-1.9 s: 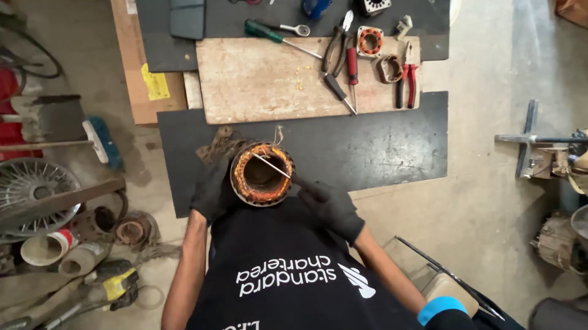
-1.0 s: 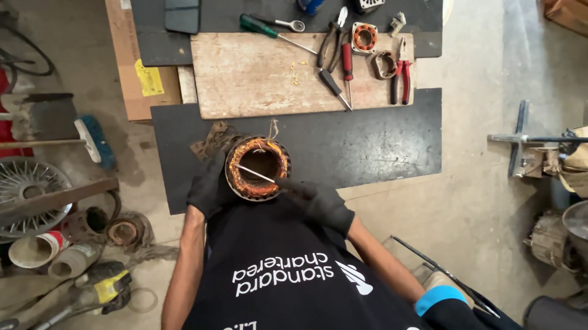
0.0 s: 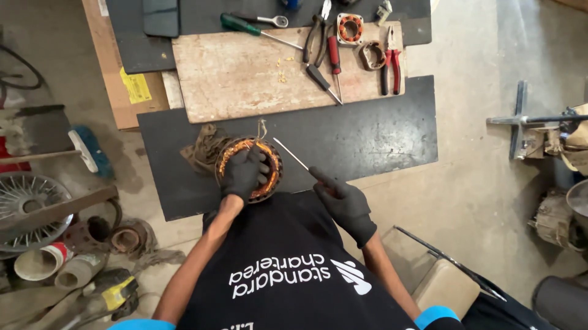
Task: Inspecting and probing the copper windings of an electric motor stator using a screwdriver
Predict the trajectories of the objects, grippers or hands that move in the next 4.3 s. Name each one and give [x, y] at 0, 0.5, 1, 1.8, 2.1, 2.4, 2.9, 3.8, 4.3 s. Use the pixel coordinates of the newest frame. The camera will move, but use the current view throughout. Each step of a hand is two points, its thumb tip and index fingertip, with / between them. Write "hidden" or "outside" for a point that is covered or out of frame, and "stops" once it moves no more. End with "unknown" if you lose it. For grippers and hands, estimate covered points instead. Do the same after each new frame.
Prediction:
long screwdriver with red and black handle: [310, 171] [304, 170] [312, 170] [315, 171] [320, 170] [308, 174] [283, 158] [300, 165] [286, 178]
left hand: [260, 148]/[266, 162] [197, 124]/[196, 103] [236, 164]/[241, 161] [248, 126]/[244, 112] [244, 129]/[244, 126] [239, 117]/[236, 115] [252, 129]/[247, 115] [248, 113]/[246, 107] [260, 171]/[258, 173]
right hand: [312, 188]/[314, 173] [311, 189]/[309, 170] [316, 189]/[316, 170] [319, 188]/[318, 171] [325, 191]/[325, 173] [316, 196]/[314, 174] [291, 169]/[287, 157] [307, 175]/[304, 163] [285, 190]/[292, 182]

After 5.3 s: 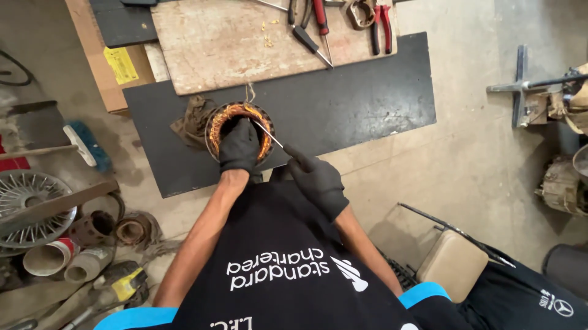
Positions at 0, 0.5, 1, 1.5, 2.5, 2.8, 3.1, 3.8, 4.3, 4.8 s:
motor stator with copper windings: [240, 134] [241, 136] [242, 136] [244, 137] [236, 149] [237, 148] [242, 135] [242, 139] [244, 138] [241, 143]
long screwdriver with red and black handle: [285, 148] [276, 145] [315, 155] [332, 136] [325, 98] [326, 104] [320, 119] [311, 138] stops
left hand: [250, 124]/[248, 134] [254, 127]/[251, 137] [255, 118]/[235, 112] [236, 93]/[230, 108] [241, 136]/[245, 142] [244, 131]/[247, 139] [240, 116]/[233, 119] [238, 92]/[237, 102] [247, 94]/[253, 98] [237, 100]/[241, 96]
right hand: [290, 163]/[288, 148] [279, 157]/[284, 152] [317, 160]/[313, 153] [332, 137]/[330, 135] [326, 101]/[321, 96] [328, 108]/[323, 101] [335, 130]/[325, 117] [320, 152]/[313, 137] stops

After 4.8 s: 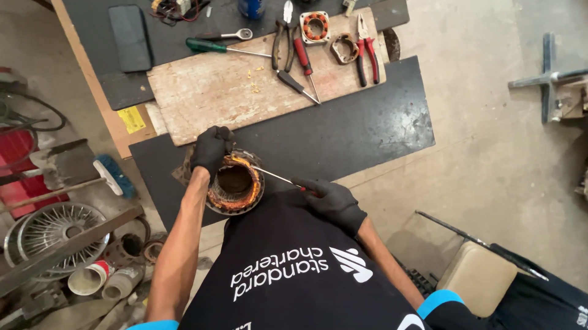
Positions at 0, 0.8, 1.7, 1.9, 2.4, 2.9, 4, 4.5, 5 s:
long screwdriver with red and black handle: [294, 183] [291, 184] [299, 181] [297, 179] [289, 173] [295, 165] [296, 174] [305, 172] [292, 181]
left hand: [227, 143]/[231, 139] [241, 166]/[239, 164] [239, 167]/[242, 170] [235, 167]/[238, 170] [238, 169]/[242, 172] [241, 177]/[241, 182] [247, 171]/[249, 173] [237, 167]/[247, 177] [241, 190]/[234, 195]
right hand: [303, 195]/[296, 179] [304, 200]/[295, 183] [312, 194]/[304, 179] [308, 193]/[302, 178] [298, 187]/[294, 172] [302, 177]/[300, 162] [302, 188]/[302, 172] [311, 185]/[310, 170] [288, 186]/[288, 169]

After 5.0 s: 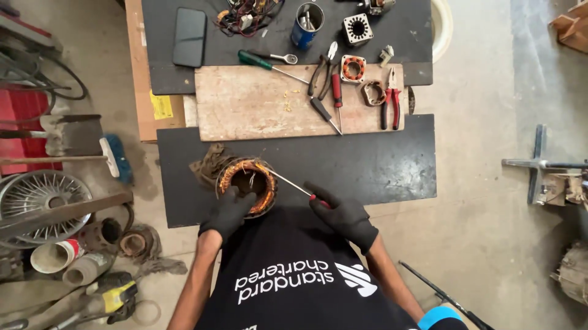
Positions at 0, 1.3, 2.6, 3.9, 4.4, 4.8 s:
long screwdriver with red and black handle: [310, 194] [271, 197] [261, 195] [277, 200] [285, 205] [270, 202]
left hand: [255, 194]/[244, 198] [251, 187]/[249, 192] [251, 186]/[247, 189] [260, 173]/[255, 182] [257, 180]/[254, 185] [254, 182]/[251, 190]
right hand: [306, 198]/[307, 184] [279, 199]/[287, 198] [267, 194]/[270, 195] [293, 198]/[293, 198] [292, 211]/[304, 207] [284, 199]/[283, 202]

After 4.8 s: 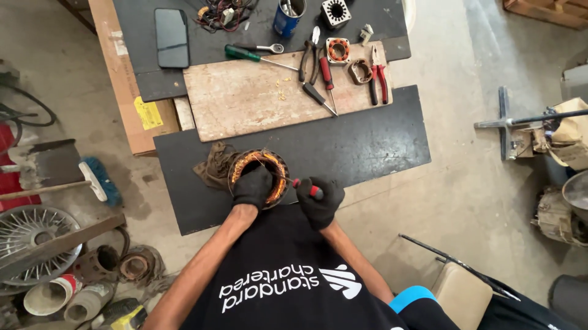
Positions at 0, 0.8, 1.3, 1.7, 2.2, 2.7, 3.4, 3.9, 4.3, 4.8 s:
long screwdriver with red and black handle: [296, 183] [286, 172] [285, 171] [289, 175] [288, 173] [292, 173] [290, 173] [288, 170] [310, 174] [324, 171]
left hand: [266, 173]/[264, 181] [266, 173]/[265, 179] [268, 176]/[266, 183] [268, 177]/[265, 184] [270, 179]/[266, 185] [272, 182]/[266, 188] [275, 185]/[268, 191] [275, 188]/[267, 193] [281, 194]/[270, 196] [268, 165]/[263, 172]
right hand: [309, 178]/[309, 181] [288, 168]/[293, 174] [288, 167]/[292, 171] [300, 170]/[300, 179] [296, 167]/[297, 176] [299, 166]/[300, 174] [293, 167]/[295, 173] [286, 161]/[289, 168] [326, 162]/[325, 172] [337, 156]/[340, 162]

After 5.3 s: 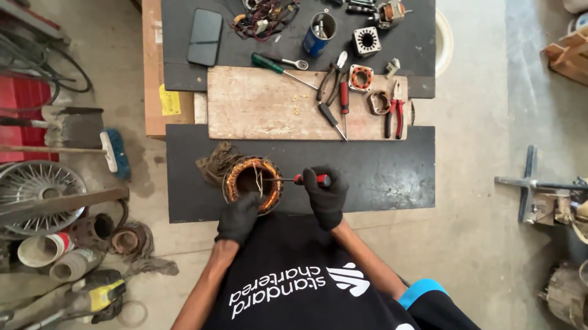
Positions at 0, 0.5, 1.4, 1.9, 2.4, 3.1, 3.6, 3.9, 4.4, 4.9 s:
long screwdriver with red and black handle: [297, 180] [330, 169] [304, 183] [279, 196] [272, 198] [275, 197] [273, 195] [274, 196] [277, 192] [311, 179]
left hand: [258, 205]/[262, 200] [275, 149]/[264, 114] [262, 174]/[265, 178] [257, 175]/[259, 179] [257, 178]/[258, 182] [258, 175]/[259, 180] [257, 176]/[259, 180] [257, 175]/[258, 179] [259, 176]/[259, 183] [263, 165]/[267, 178]
right hand: [309, 168]/[309, 174] [352, 155]/[352, 164] [315, 173]/[319, 173] [282, 213]/[284, 202] [280, 217]/[272, 206] [275, 209]/[272, 197] [276, 210]/[271, 200] [277, 210]/[272, 200] [276, 202]/[275, 192] [329, 168]/[332, 164]

